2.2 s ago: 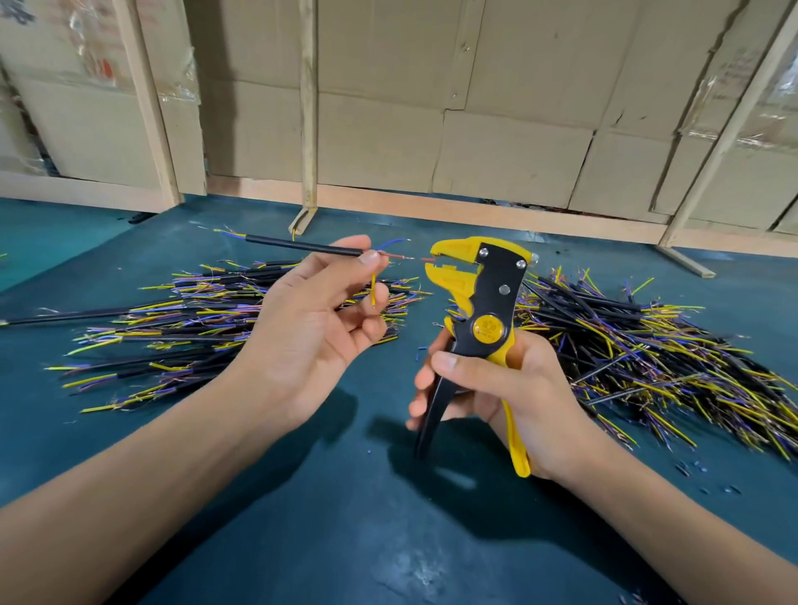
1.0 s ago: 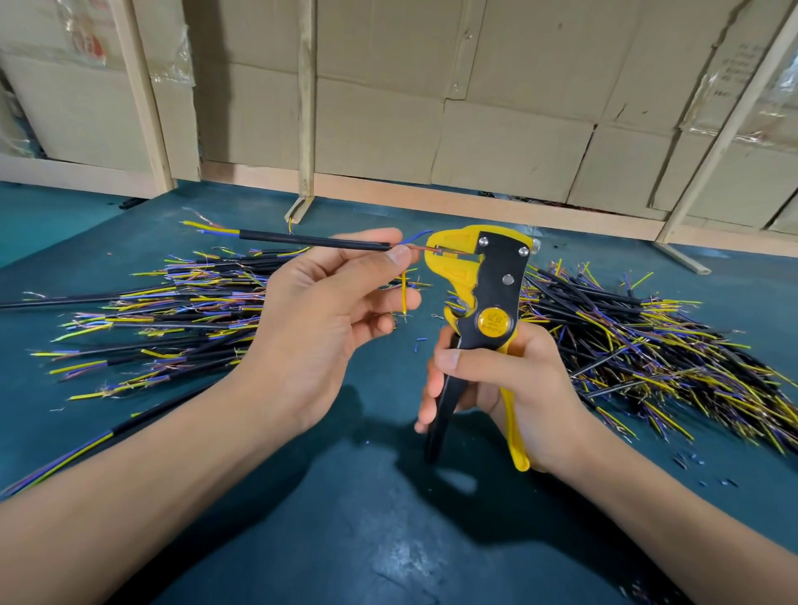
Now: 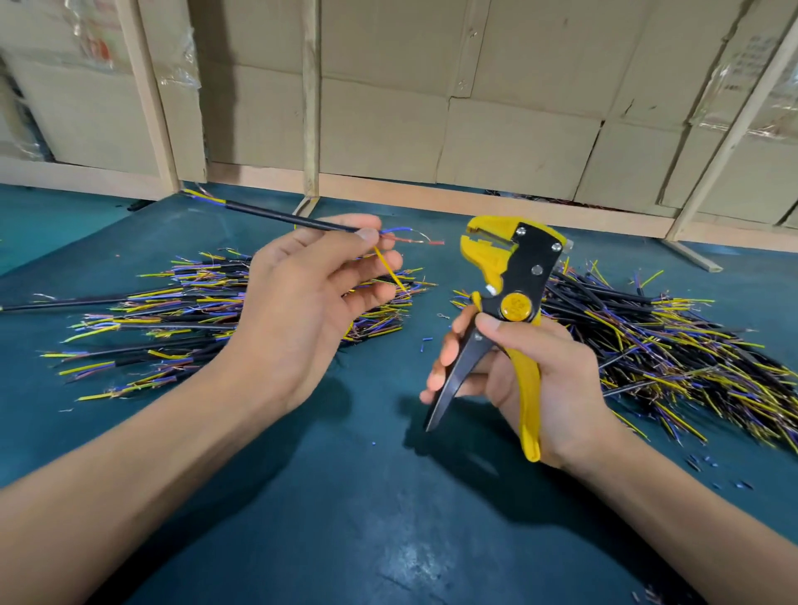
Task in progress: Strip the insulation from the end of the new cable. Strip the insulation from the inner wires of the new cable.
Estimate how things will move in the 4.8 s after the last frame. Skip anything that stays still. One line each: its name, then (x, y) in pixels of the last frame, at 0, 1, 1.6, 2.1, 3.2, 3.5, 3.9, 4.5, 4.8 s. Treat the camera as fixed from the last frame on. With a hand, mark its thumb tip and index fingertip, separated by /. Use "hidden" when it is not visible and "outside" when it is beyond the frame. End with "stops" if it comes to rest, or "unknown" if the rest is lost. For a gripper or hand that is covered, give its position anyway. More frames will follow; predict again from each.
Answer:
yellow and black wire stripper: (514, 304) (503, 324) (483, 314) (498, 310) (505, 305) (502, 306) (511, 301) (499, 316) (494, 321)
black three-wire cable: (303, 221) (339, 221) (320, 185) hidden hidden hidden hidden hidden hidden
short black three-wire cable: hidden hidden hidden hidden (384, 260) (385, 258) (394, 269) (362, 234) (361, 231)
left hand: (371, 240)/(380, 232) (410, 262)/(421, 251) (374, 242)/(391, 237) (371, 265)/(413, 240) (373, 233)/(377, 243) (424, 296)/(414, 250) (430, 302)/(443, 262) (399, 260)/(407, 223) (401, 256)/(408, 224)
right hand: (472, 329)/(449, 340) (460, 346)/(449, 360) (446, 327)/(425, 349) (457, 320)/(443, 336) (440, 347)/(439, 330) (435, 351)/(436, 333) (445, 341)/(443, 322) (444, 345)/(430, 347) (440, 348)/(429, 353)

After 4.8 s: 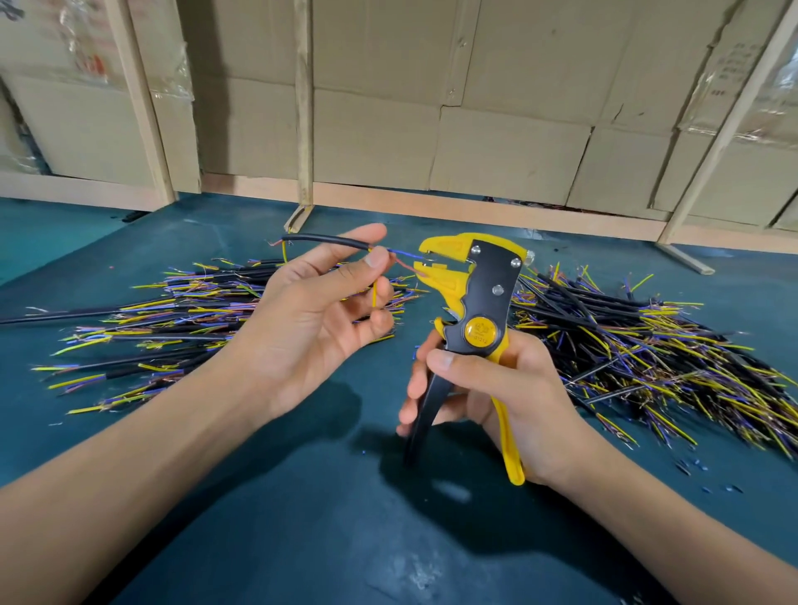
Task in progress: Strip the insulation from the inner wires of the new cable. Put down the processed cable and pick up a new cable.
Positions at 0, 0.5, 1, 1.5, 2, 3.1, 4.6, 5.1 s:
yellow and black wire stripper: (480, 329) (486, 327) (486, 327) (494, 318) (486, 333) (475, 319) (508, 307) (498, 312)
short black three-wire cable: (347, 242) (351, 247) (348, 245) (327, 236) (336, 241) (499, 152) hidden hidden
left hand: (387, 266)/(394, 234) (397, 277)/(405, 250) (394, 271)/(403, 256) (387, 264)/(385, 254) (391, 250)/(389, 240) (468, 232)/(473, 177) (430, 277)/(433, 258) (430, 285)/(430, 268)
right hand: (426, 357)/(416, 362) (435, 358)/(437, 369) (436, 363)/(437, 371) (451, 345)/(435, 350) (438, 363)/(426, 355) (433, 342)/(417, 353) (438, 337)/(439, 328) (432, 353)/(434, 335)

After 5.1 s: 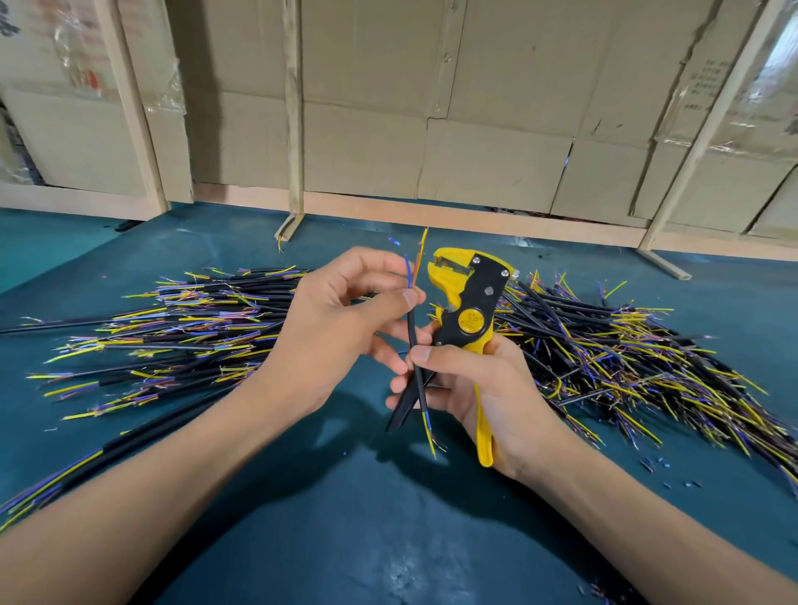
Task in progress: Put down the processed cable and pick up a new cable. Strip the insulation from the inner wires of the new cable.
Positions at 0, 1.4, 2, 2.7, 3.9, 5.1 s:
yellow and black wire stripper: (470, 321) (474, 316) (466, 330) stops
black three-wire cable: (413, 337) (405, 324) (370, 287) (385, 270) (383, 260) (388, 255)
left hand: (407, 295)/(407, 279) (391, 282)/(391, 273) (345, 246)/(362, 237) (378, 258)/(383, 249) (373, 259)/(378, 250) (381, 259)/(389, 244)
right hand: (408, 359)/(411, 342) (425, 334)/(423, 343) (427, 349)/(421, 352) (426, 355)/(426, 373) (430, 350)/(420, 361) (435, 354)/(421, 365)

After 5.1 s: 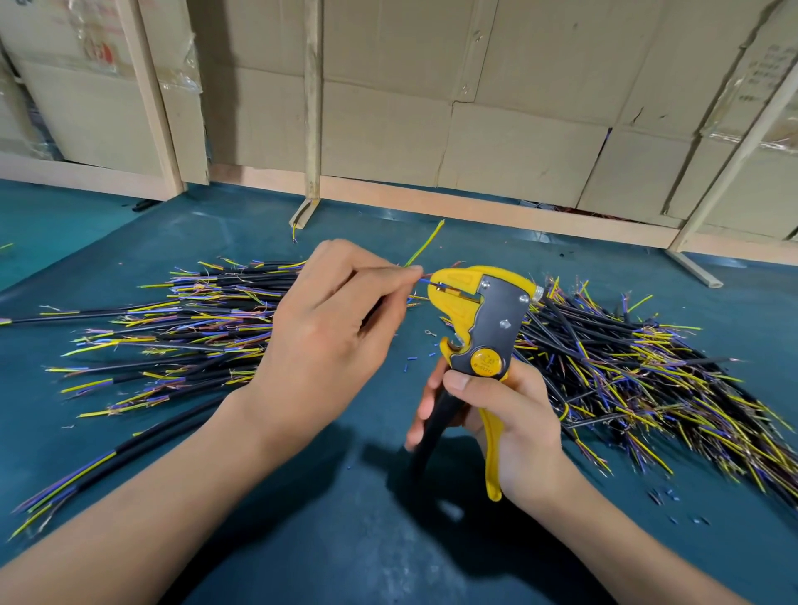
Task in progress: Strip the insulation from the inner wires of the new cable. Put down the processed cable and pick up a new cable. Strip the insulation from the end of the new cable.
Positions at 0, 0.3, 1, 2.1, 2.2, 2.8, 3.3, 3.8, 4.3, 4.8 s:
yellow and black wire stripper: (485, 359) (484, 352) (495, 339) (559, 312) (560, 312) (581, 309) (500, 333) (509, 330) (530, 326) (501, 336)
black three-wire cable: (401, 273) (401, 278) (516, 295) hidden hidden hidden hidden hidden hidden hidden
black three-wire cable with ring terminal: hidden hidden hidden (433, 356) (435, 358) (466, 370) (382, 267) (385, 282) (385, 316) (354, 286)
left hand: (395, 277)/(404, 260) (395, 283)/(401, 271) (358, 276)/(359, 244) (426, 351)/(441, 358) (430, 352)/(450, 356) (441, 401)/(450, 421) (416, 324)/(425, 295) (419, 337)/(435, 307) (427, 363)/(447, 346) (404, 318)/(421, 301)
right hand: (445, 381)/(430, 388) (443, 369)/(426, 378) (467, 334)/(438, 351) (491, 324)/(491, 311) (491, 324)/(495, 314) (511, 311)/(526, 307) (439, 360)/(445, 352) (446, 358)/(453, 344) (460, 348)/(471, 333) (447, 356)/(445, 352)

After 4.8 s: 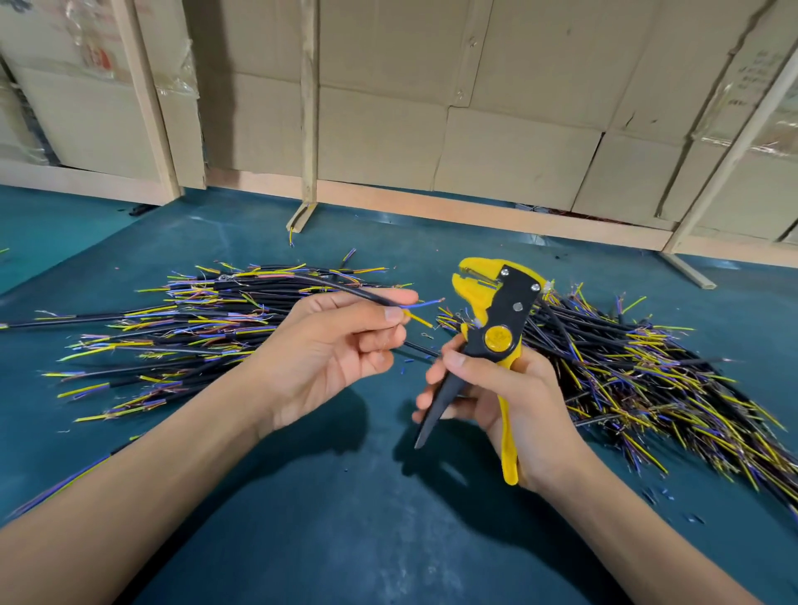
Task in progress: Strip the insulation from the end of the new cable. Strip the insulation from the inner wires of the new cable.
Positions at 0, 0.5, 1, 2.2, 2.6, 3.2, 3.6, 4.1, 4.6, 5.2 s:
yellow and black wire stripper: (496, 338) (481, 354) (480, 355) (472, 361) (476, 362) (468, 352) (466, 350) (519, 337) (534, 327) (556, 320)
black three-wire cable with ring terminal: (350, 289) (339, 281) (306, 258) (330, 313) (337, 326) (315, 312) hidden hidden hidden hidden
black three-wire cable: (418, 349) (418, 349) (418, 349) (418, 349) (418, 349) (418, 349) (418, 349) (401, 325) (400, 297) (437, 311)
left hand: (400, 321)/(417, 304) (394, 313)/(414, 293) (369, 286)/(375, 276) (393, 294)/(386, 291) (402, 301)/(391, 299) (374, 276)/(369, 278) (445, 261)/(461, 190) (375, 318)/(379, 312) (374, 287)/(372, 287) (396, 316)/(394, 309)
right hand: (443, 358)/(441, 354) (429, 394)/(431, 396) (435, 376)/(423, 377) (434, 381)/(421, 384) (438, 381)/(425, 386) (437, 358)/(411, 380) (423, 355)/(411, 370) (523, 303)/(490, 328) (519, 304)/(491, 322) (497, 320)/(496, 321)

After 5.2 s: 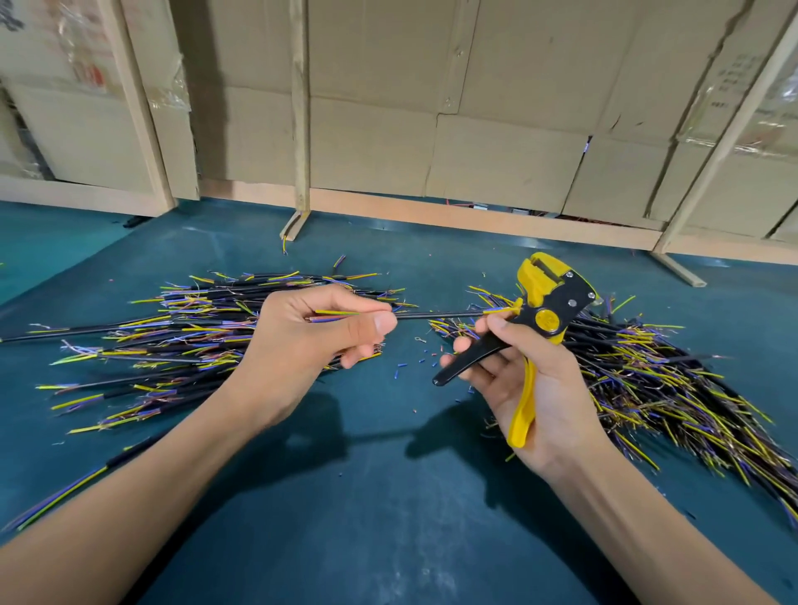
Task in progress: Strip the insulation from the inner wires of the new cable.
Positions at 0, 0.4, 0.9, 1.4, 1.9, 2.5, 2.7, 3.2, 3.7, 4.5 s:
yellow and black wire stripper: (542, 322) (509, 328) (531, 318) (527, 320) (496, 332) (458, 359) (460, 358) (460, 362) (462, 365) (455, 366)
black three-wire cable: (418, 316) (366, 291) (366, 372) (391, 379) (365, 365) (340, 295) (338, 298) (334, 309) (333, 314) (339, 297)
left hand: (385, 321)/(383, 314) (348, 271)/(363, 278) (418, 341)/(431, 331) (432, 347)/(434, 348) (424, 325)/(407, 334) (368, 301)/(361, 305) (367, 308)/(367, 313) (368, 309)/(370, 313) (372, 307)/(375, 314) (349, 287)/(360, 279)
right hand: (485, 323)/(485, 324) (445, 358)/(452, 341) (457, 332)/(467, 325) (458, 339)/(469, 327) (429, 365)/(442, 343) (410, 388)/(406, 395) (410, 387)/(406, 393) (414, 391)/(409, 398) (416, 399)/(419, 412) (410, 395)/(397, 395)

